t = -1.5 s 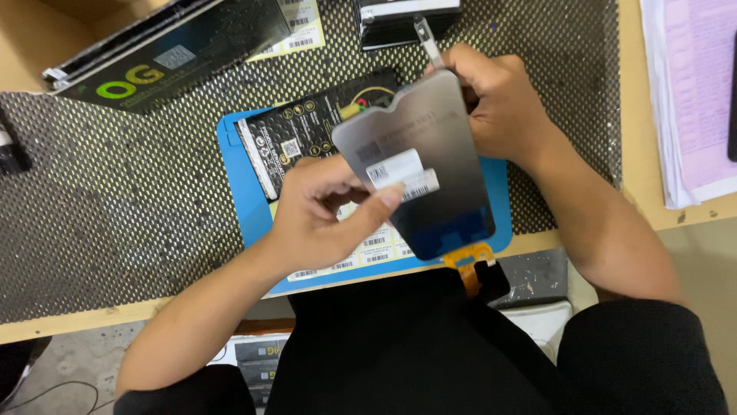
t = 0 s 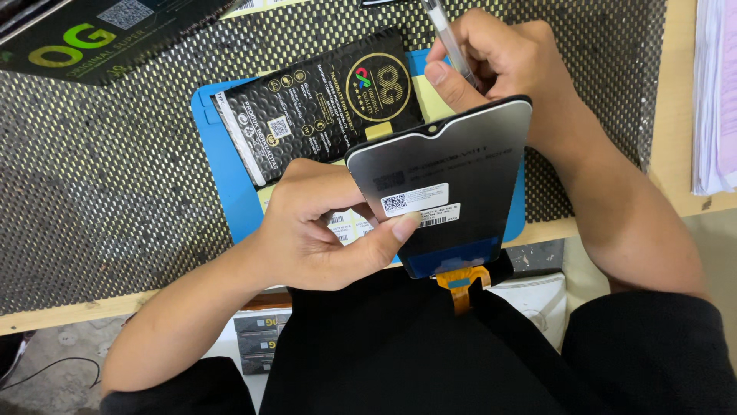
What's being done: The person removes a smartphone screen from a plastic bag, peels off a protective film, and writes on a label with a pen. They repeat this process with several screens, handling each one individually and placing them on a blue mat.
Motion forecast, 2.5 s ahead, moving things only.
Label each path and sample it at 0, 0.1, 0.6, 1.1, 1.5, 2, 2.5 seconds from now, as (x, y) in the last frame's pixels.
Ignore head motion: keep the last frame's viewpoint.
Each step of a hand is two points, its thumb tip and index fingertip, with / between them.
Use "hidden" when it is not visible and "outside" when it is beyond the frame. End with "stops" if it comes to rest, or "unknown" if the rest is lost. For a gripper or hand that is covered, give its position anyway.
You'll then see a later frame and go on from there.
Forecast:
smartphone screen with orange flex cable: (440, 188) (440, 188) (442, 191) (436, 176) (417, 146) (413, 146) (396, 124)
clear gray pen: (450, 47) (451, 47) (445, 43) (413, 55) hidden hidden hidden
left hand: (411, 217)/(387, 233) (411, 217)/(387, 233) (412, 213)/(381, 232) (406, 171)/(423, 148) (397, 119)/(409, 65) (390, 121)/(410, 79) (367, 107)/(378, 73)
right hand: (428, 67)/(441, 71) (427, 66)/(439, 70) (428, 69)/(440, 73) (427, 89)/(442, 71) (427, 100)/(471, 98) (430, 115)/(463, 105) (422, 122)/(427, 87)

